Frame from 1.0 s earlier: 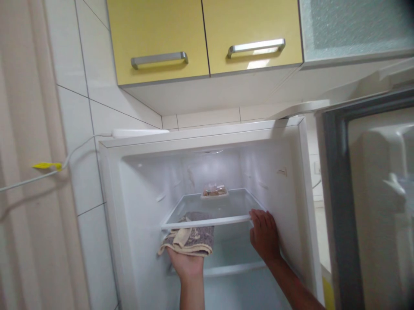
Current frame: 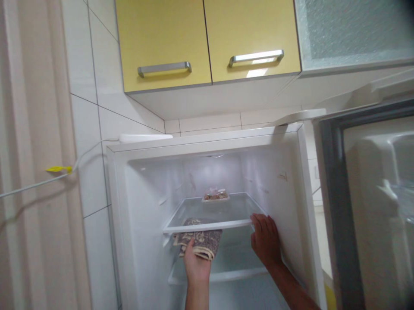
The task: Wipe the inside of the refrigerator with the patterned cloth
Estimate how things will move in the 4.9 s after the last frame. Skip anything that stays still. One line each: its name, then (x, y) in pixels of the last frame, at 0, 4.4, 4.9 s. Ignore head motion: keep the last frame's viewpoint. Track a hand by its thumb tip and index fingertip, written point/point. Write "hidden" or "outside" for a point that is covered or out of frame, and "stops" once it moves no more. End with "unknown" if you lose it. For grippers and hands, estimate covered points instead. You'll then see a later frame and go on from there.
patterned brown and beige cloth: (199, 239) hidden (236, 227)

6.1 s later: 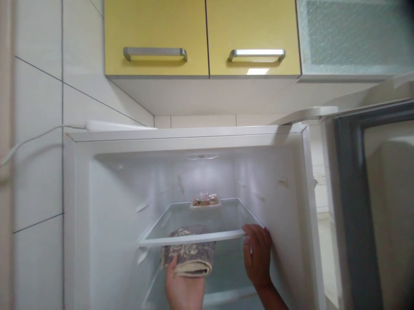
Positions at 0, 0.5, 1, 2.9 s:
patterned brown and beige cloth: (189, 251) (182, 236) (177, 224) hidden

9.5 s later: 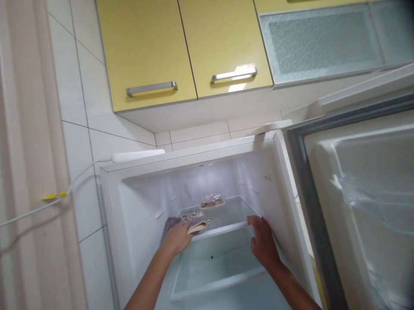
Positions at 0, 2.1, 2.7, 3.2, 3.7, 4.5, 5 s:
patterned brown and beige cloth: hidden (247, 220) (244, 208) (237, 198) (244, 208) (207, 233) (187, 220)
right hand: (258, 238)/(246, 220) (233, 218)/(234, 217) (226, 210)/(232, 206) (224, 201)/(227, 199) (230, 210)/(235, 208) (201, 247)/(194, 228) (173, 231)/(177, 221)

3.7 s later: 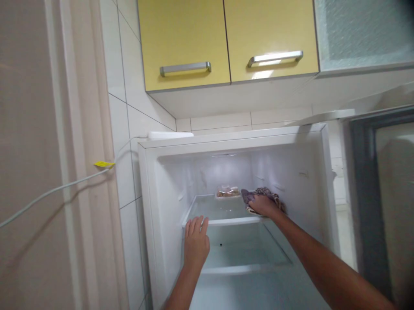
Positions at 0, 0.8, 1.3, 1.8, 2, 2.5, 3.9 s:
patterned brown and beige cloth: (263, 201) (226, 219) (203, 205) (205, 203) (206, 207) (234, 220) (248, 223)
left hand: (201, 234)/(208, 219) (195, 237)/(200, 220) (196, 242)/(193, 221) (194, 246)/(196, 223) (194, 244)/(195, 223) (193, 241)/(196, 222) (223, 237)/(224, 230)
right hand: (248, 200)/(252, 200) (221, 231)/(213, 212) (191, 212)/(193, 204) (191, 212)/(193, 204) (195, 219)/(195, 208) (237, 231)/(223, 216) (240, 249)/(234, 210)

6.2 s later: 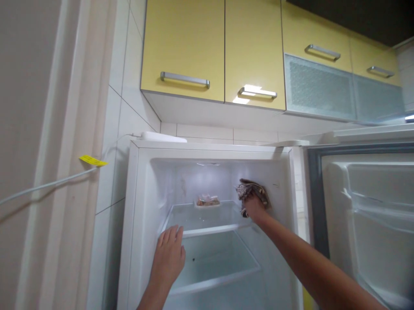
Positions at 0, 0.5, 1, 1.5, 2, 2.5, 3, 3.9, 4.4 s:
patterned brown and beige cloth: (252, 195) (247, 195) (242, 195) (254, 199) (244, 192) (237, 185) (247, 178) (251, 198) (236, 190)

